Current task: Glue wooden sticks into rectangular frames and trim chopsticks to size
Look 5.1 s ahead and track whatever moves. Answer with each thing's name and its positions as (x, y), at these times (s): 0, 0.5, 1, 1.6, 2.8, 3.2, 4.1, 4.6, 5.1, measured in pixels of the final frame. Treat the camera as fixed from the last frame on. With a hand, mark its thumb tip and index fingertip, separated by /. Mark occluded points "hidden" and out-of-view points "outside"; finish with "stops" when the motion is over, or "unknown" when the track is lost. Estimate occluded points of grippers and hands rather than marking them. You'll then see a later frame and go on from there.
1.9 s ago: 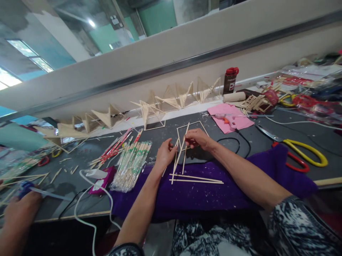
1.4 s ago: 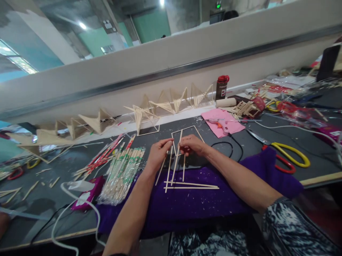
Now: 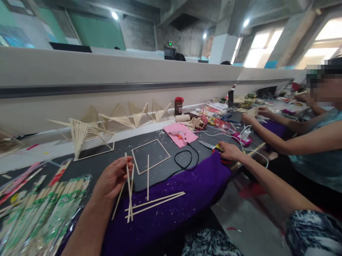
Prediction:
scissors with red and yellow handles: (215, 148) (224, 140) (164, 137) (154, 164) (154, 166) stops
wooden chopstick: (129, 186) (131, 187) (125, 189) (114, 204) (128, 178) (130, 176) (130, 175) (128, 173) (127, 171)
wooden chopstick: (131, 193) (132, 194) (130, 192) (113, 206) hidden hidden hidden hidden hidden
left hand: (130, 161)/(132, 159) (132, 161)/(134, 159) (132, 161)/(134, 158) (131, 163)/(132, 164) (137, 165)/(139, 167) stops
right hand: (222, 154)/(220, 145) (222, 144)/(219, 132) (165, 146)/(161, 133) (158, 175)/(151, 161) (156, 173)/(149, 168) (158, 172)/(150, 167) (155, 175)/(150, 171) (156, 176)/(149, 166) (155, 181)/(148, 164)

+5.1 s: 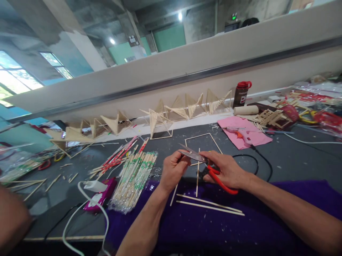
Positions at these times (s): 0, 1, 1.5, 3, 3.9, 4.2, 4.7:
scissors with red and yellow handles: (208, 164) (209, 167) (210, 166) (216, 153) (223, 141) stops
wooden chopstick: (181, 160) (185, 160) (185, 159) hidden (176, 170) stops
wooden chopstick: hidden hidden hidden hidden (185, 125) (196, 130) (197, 130)
wooden chopstick: (197, 175) (197, 175) (197, 175) hidden (190, 131) (200, 137) (201, 136)
right hand: (206, 178)/(199, 156) (207, 172)/(201, 166) (206, 170)/(201, 166) (210, 158)/(209, 148) (217, 150)/(216, 137) stops

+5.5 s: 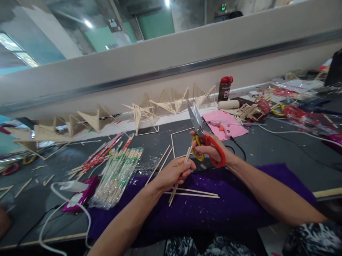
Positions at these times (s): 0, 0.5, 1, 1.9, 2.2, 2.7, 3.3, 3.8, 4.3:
scissors with red and yellow handles: (202, 137) (202, 138) (200, 140) (199, 143) (199, 141) (191, 158) stops
wooden chopstick: (179, 176) (179, 175) (181, 180) (183, 183) (173, 173) (165, 153) hidden hidden hidden
wooden chopstick: (180, 178) (181, 177) (182, 181) (186, 184) (176, 173) (167, 150) (170, 151) (171, 150) (173, 151)
left hand: (193, 162)/(194, 169) (195, 162)/(197, 169) (198, 163)/(199, 170) (196, 158)/(201, 166) (186, 155)/(191, 164) (169, 154)/(174, 156) (169, 154)/(173, 155) (169, 154)/(172, 152) (172, 155)/(174, 155)
right hand: (198, 150)/(193, 135) (196, 150)/(192, 135) (196, 150)/(191, 136) (195, 154)/(190, 141) (193, 155)/(190, 139) (189, 169)/(181, 150) (188, 168)/(182, 149) (188, 168)/(182, 149) (192, 162)/(183, 154)

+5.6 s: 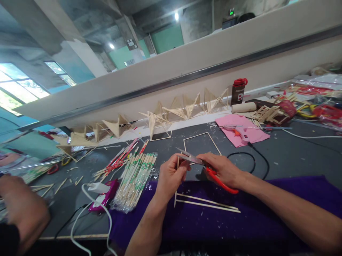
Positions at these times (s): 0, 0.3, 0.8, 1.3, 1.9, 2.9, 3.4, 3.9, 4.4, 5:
wooden chopstick: (177, 178) (180, 161) (180, 162) (183, 162) (183, 162) (180, 168) (180, 168) (179, 171) (181, 169) (180, 165)
left hand: (188, 162)/(189, 162) (187, 161)/(189, 161) (187, 162)/(189, 160) (189, 164)/(192, 166) (189, 162)/(190, 169) (188, 164)/(191, 165) (189, 164)/(190, 170) (189, 164)/(190, 173) (191, 163)/(191, 167) (187, 163)/(190, 162)
right hand: (208, 173)/(197, 163) (205, 175)/(197, 161) (202, 179)/(196, 160) (201, 182)/(195, 164) (209, 174)/(200, 167) (202, 184)/(196, 159) (202, 185)/(195, 161) (203, 182)/(196, 164) (209, 174)/(199, 167) (202, 182)/(196, 162)

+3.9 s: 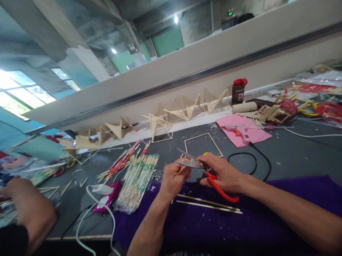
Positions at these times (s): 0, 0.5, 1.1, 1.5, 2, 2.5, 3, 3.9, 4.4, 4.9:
wooden chopstick: (180, 172) (182, 170) (181, 166) (182, 166) (184, 164) (185, 162) (182, 165) (184, 165) stops
left hand: (190, 165)/(190, 173) (191, 164)/(192, 168) (188, 163)/(191, 163) (189, 164)/(191, 169) (190, 164)/(192, 172) (190, 163)/(192, 164) (188, 165)/(190, 171) (190, 165)/(191, 173) (191, 163)/(192, 174) (192, 162)/(194, 162)
right hand: (204, 182)/(197, 165) (209, 175)/(200, 167) (203, 182)/(196, 162) (202, 186)/(195, 162) (206, 178)/(197, 168) (207, 176)/(199, 166) (201, 184)/(196, 163) (202, 183)/(195, 165) (209, 175)/(199, 167) (205, 176)/(199, 163)

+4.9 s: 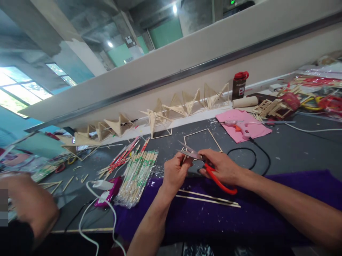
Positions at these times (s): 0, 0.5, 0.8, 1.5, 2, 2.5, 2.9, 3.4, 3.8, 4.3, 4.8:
left hand: (191, 158)/(193, 158) (188, 159)/(190, 167) (189, 159)/(190, 167) (191, 161)/(192, 170) (192, 160)/(195, 167) (190, 159)/(193, 164) (189, 161)/(188, 172) (189, 161)/(190, 173) (191, 160)/(192, 172) (190, 160)/(192, 164) (190, 161)/(190, 170)
right hand: (204, 171)/(198, 159) (201, 179)/(196, 156) (201, 180)/(195, 158) (202, 176)/(196, 163) (208, 172)/(198, 162) (202, 177)/(197, 160) (203, 183)/(195, 157) (204, 177)/(196, 164) (208, 172)/(198, 162) (202, 178)/(196, 157) (203, 183)/(197, 159)

